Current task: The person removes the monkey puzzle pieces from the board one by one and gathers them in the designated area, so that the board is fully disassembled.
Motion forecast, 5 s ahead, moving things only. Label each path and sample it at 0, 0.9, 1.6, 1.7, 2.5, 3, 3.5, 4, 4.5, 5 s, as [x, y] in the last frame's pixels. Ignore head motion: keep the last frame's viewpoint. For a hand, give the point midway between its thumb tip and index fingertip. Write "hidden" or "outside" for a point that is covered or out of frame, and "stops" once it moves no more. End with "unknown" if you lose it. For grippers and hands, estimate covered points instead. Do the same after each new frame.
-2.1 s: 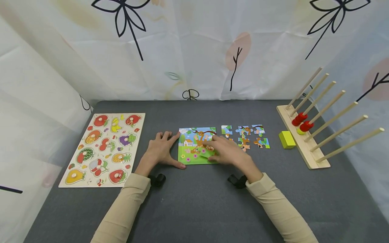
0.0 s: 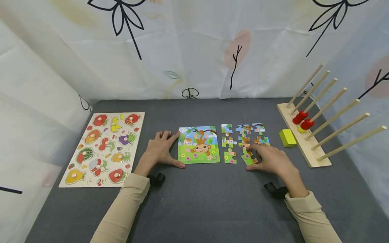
right hand: [247, 161] [242, 158] [227, 157] [225, 157] [204, 151] [197, 153] [202, 157] [203, 157] stops

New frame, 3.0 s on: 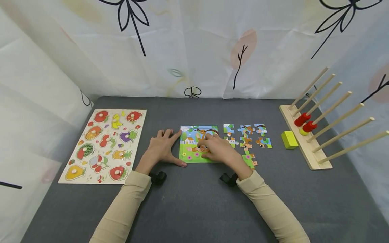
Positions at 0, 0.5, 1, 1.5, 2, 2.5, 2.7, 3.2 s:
green corner jigsaw piece with flowers: [215, 156] [215, 156] [213, 155] [213, 154] [213, 154] [214, 152] [216, 150] [225, 147]
right hand: [199, 153] [203, 157] [205, 156] [205, 157] [207, 158] [209, 155] [211, 153] [220, 150]

